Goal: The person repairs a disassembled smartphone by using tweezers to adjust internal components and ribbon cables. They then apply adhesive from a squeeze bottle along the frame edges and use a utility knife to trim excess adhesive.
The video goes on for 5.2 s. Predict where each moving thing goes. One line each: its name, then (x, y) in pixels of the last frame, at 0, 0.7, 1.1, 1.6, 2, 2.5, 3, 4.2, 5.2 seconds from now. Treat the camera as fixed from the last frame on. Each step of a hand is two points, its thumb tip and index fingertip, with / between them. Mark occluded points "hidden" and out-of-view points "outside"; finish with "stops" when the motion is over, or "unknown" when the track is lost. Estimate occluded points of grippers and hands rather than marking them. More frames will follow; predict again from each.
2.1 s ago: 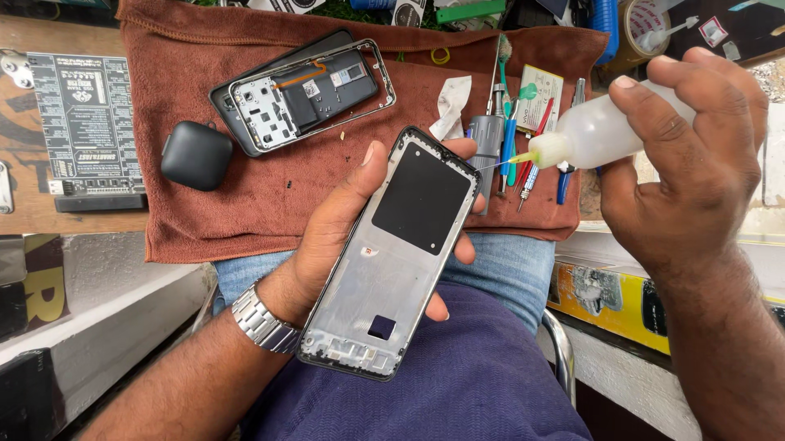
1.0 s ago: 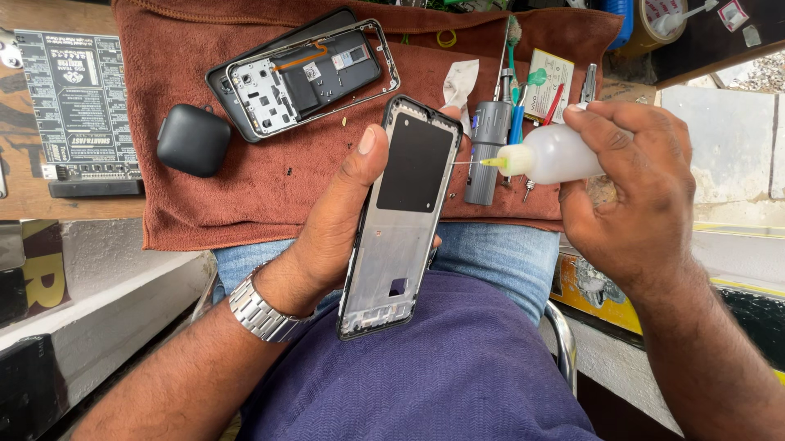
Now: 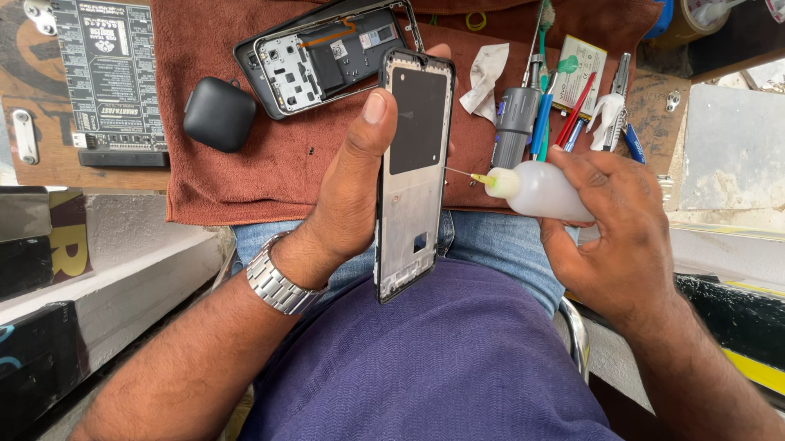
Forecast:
silver phone frame with black square pad: (413, 176) (377, 143) (358, 136) (327, 119) (322, 116) (337, 123) (331, 118) (423, 149) (406, 146)
translucent squeeze bottle with needle tip: (543, 192) (532, 248) (535, 260) (497, 268) (493, 275) (514, 244) (503, 242) (434, 244) (440, 258)
left hand: (371, 104)/(437, 59) (304, 74)/(403, 94) (279, 87)/(374, 87) (243, 110)/(318, 64) (241, 123)/(307, 57) (269, 144)/(292, 14) (216, 101)/(294, 4) (267, 73)/(368, 61) (226, 65)/(351, 64)
right hand: (548, 218)/(555, 154) (533, 279)/(536, 209) (524, 294)/(537, 224) (493, 302)/(501, 230) (488, 306)/(494, 235) (513, 274)/(522, 206) (489, 274)/(501, 207) (425, 280)/(447, 193) (434, 291)/(452, 207)

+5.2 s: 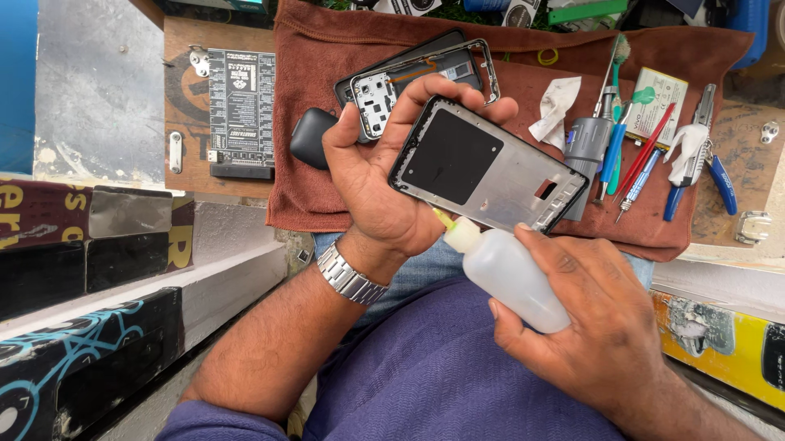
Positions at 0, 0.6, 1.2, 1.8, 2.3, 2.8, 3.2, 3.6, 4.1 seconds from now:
silver phone frame with black square pad: (486, 170) (480, 163) (464, 154) (450, 151) (499, 254) (512, 220) (489, 161) (496, 167) (484, 170)
translucent squeeze bottle with needle tip: (510, 274) (532, 282) (568, 292) (638, 263) hidden hidden hidden hidden hidden
blue-handled metal blade tool: (612, 153) (612, 153) (612, 153) (612, 153) (612, 153) (612, 153) (612, 153) (612, 153) (685, 151)
left hand: (344, 102)/(445, 101) (330, 98)/(440, 95) (310, 101)/(418, 91) (309, 87)/(401, 80) (455, 119)/(523, 168) (492, 148)/(531, 139) (464, 111)/(467, 78) (491, 134)/(445, 80) (454, 122)/(503, 109)
right hand: (502, 305)/(525, 227) (523, 312)/(544, 235) (557, 318)/(579, 248) (613, 293)/(653, 237) unknown

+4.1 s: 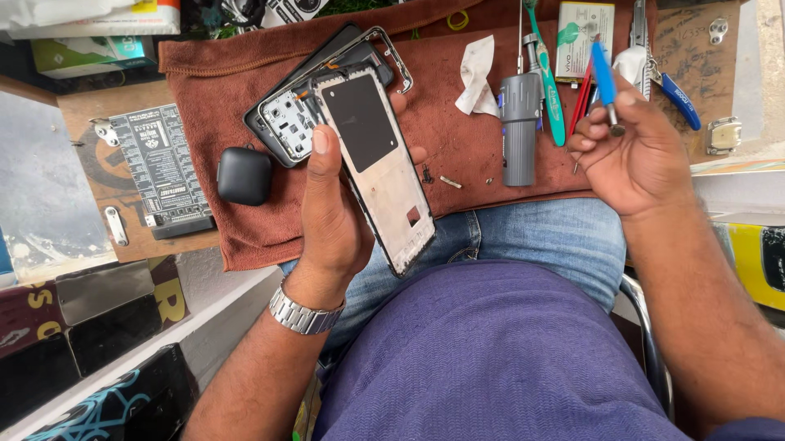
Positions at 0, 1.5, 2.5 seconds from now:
silver phone frame with black square pad: (375, 168) (350, 184) (368, 181)
blue-handled metal blade tool: (604, 76) (484, 287) (473, 221)
left hand: (314, 135)/(382, 98) (307, 135)/(378, 130) (342, 147)/(389, 124)
right hand: (623, 98)/(606, 76) (467, 300)/(469, 275) (442, 226)/(456, 213)

